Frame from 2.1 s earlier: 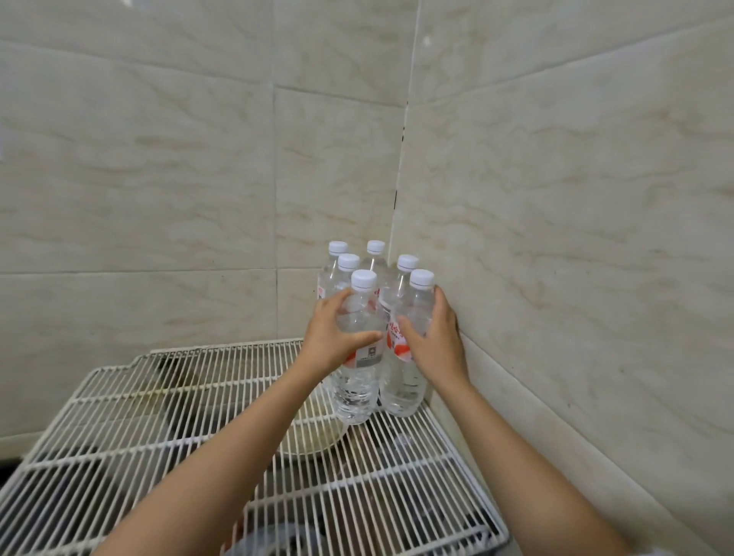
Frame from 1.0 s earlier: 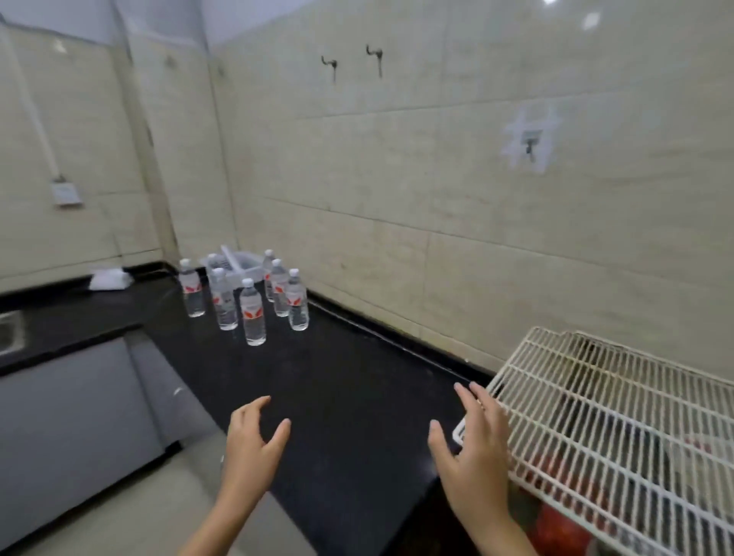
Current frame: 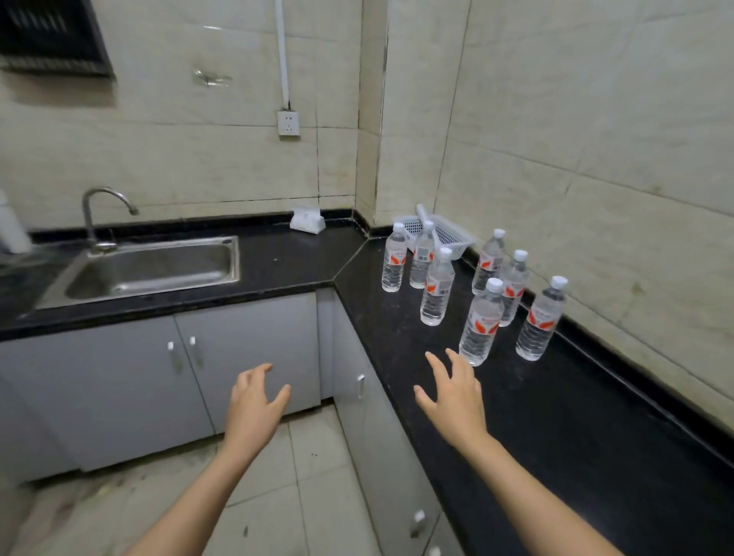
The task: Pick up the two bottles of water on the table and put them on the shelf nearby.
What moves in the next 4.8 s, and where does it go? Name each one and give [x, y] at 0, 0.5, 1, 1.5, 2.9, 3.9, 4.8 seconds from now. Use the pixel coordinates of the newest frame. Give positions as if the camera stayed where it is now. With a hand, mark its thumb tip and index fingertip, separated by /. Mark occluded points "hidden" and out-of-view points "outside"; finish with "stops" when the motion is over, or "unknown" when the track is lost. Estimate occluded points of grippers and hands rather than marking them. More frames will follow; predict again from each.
clear water bottle with red and white label: [393, 259] [393, 259] [393, 259] [393, 259] [371, 256] [393, 322] outside
clear water bottle with red and white label: [422, 256] [422, 256] [422, 256] [422, 256] [406, 254] [395, 363] outside
left hand: [286, 384]/[268, 365] [280, 335]/[265, 327] [302, 287]/[296, 283] [355, 273]/[349, 264] [371, 251]/[371, 247] [383, 317]/[409, 319] outside
right hand: [417, 382]/[430, 347] [377, 327]/[385, 305] [362, 281]/[379, 272] [406, 250]/[424, 251] [398, 251]/[416, 248] [398, 351]/[428, 360] unknown

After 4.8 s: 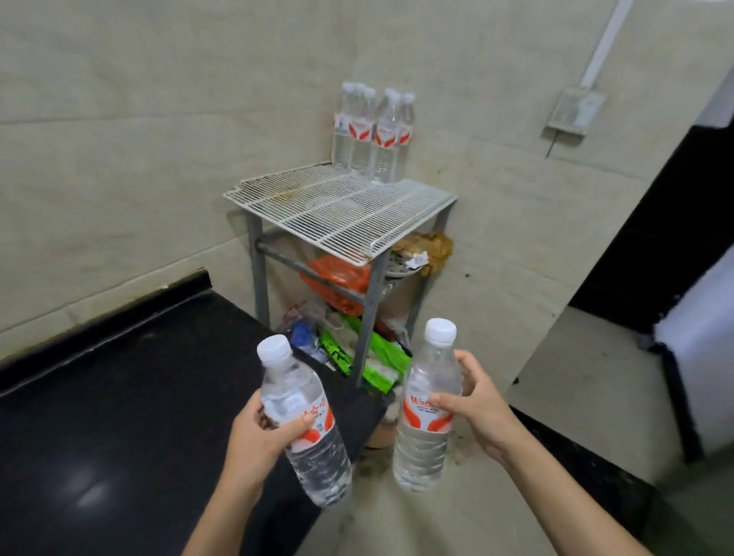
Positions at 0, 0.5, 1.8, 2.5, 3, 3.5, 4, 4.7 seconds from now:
clear water bottle with red and white label: [304, 422] [411, 323] [414, 144] stops
clear water bottle with red and white label: [427, 407] [485, 316] [456, 138] [430, 145] stops
left hand: [311, 425]/[302, 394] [424, 320]/[407, 301] [430, 137]/[414, 128] [429, 145]/[411, 135] [429, 153]/[404, 140] [433, 195]/[414, 178] [416, 291]/[397, 283] outside
right hand: [429, 409]/[432, 367] [487, 315]/[484, 288] [455, 123]/[457, 116] [433, 140]/[434, 130] [436, 145]/[429, 145] [437, 198]/[429, 179] [426, 249]/[405, 237] outside

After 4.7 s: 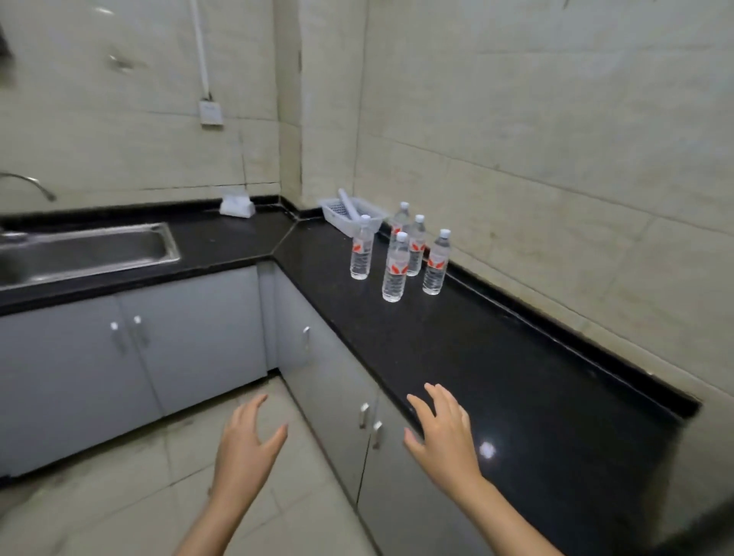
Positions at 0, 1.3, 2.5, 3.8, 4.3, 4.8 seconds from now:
clear water bottle with red and white label: [361, 249] [361, 249] [362, 247] [531, 447] outside outside
clear water bottle with red and white label: [396, 268] [396, 268] [396, 271] outside outside hidden
left hand: [282, 428]/[265, 397] [324, 294]/[316, 287] [370, 251]/[367, 243] [529, 475]/[570, 460] outside outside
right hand: [405, 444]/[410, 413] [393, 293]/[407, 280] [385, 268]/[406, 269] outside outside unknown

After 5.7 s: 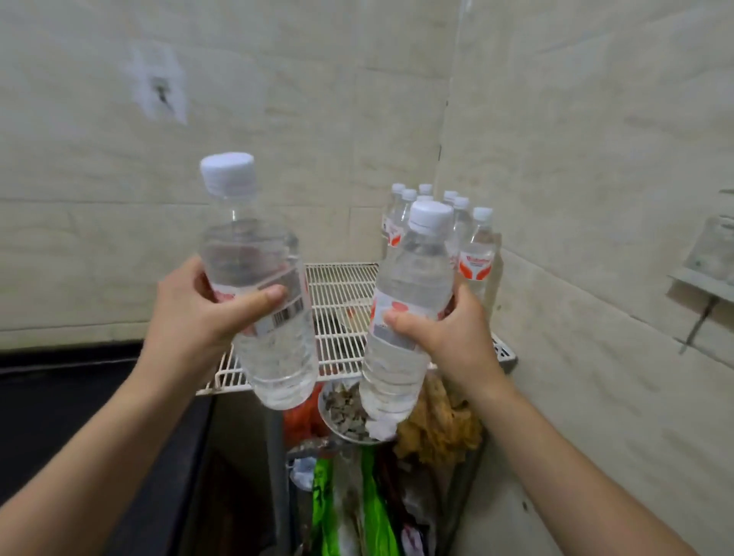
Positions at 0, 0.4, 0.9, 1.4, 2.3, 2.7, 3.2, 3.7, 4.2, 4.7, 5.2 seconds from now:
clear water bottle with red and white label: [262, 289] [270, 219] [292, 217] [320, 224] [324, 227] stops
clear water bottle with red and white label: [405, 313] [366, 242] [375, 234] [372, 240] [364, 230] stops
left hand: [281, 302]/[278, 263] [297, 212]/[278, 194] [307, 205]/[292, 199] [337, 217]/[318, 208] [342, 240]/[317, 220] [293, 265]/[255, 244] [23, 422]/outside outside unknown
right hand: [382, 318]/[407, 276] [337, 217]/[362, 209] [349, 212]/[378, 211] [348, 218]/[378, 218] [352, 246]/[373, 230] [341, 262]/[354, 246] [164, 379]/[170, 334] outside outside outside outside

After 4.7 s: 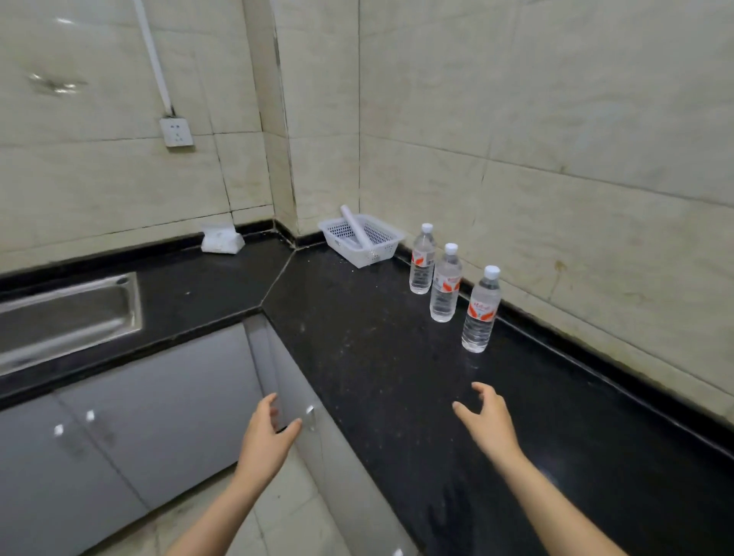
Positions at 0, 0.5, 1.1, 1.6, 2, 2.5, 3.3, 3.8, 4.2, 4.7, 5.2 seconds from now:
clear water bottle with red and white label: [445, 283] [445, 283] [445, 283] [446, 281] [428, 298] [465, 367] outside hidden hidden hidden hidden
clear water bottle with red and white label: [481, 311] [481, 311] [481, 311] [482, 308] [477, 334] [526, 430] hidden hidden hidden hidden hidden
left hand: [301, 422]/[277, 396] [378, 344]/[364, 332] [438, 293]/[427, 280] [453, 283]/[445, 272] [437, 301]/[439, 289] [469, 386]/[486, 360] outside unknown
right hand: [453, 407]/[472, 387] [465, 367]/[491, 358] [466, 307]/[503, 303] [466, 297]/[502, 290] [464, 322]/[498, 319] [502, 420]/[557, 407] unknown

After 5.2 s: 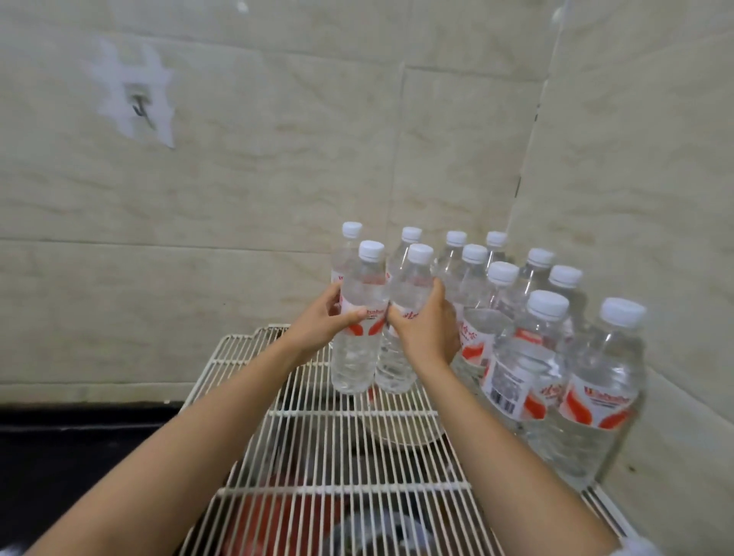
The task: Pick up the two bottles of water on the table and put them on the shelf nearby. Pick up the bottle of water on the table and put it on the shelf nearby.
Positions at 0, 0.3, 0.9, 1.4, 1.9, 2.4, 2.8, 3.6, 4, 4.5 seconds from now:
clear water bottle with red and white label: [360, 318] [353, 325] [325, 337] hidden hidden hidden hidden hidden hidden hidden
clear water bottle with red and white label: [405, 318] [402, 317] [377, 339] hidden hidden hidden hidden hidden hidden hidden
left hand: [367, 313]/[363, 286] [360, 318]/[353, 291] [37, 434]/outside unknown
right hand: [386, 301]/[437, 273] [379, 328]/[439, 282] [10, 436]/[92, 334] unknown

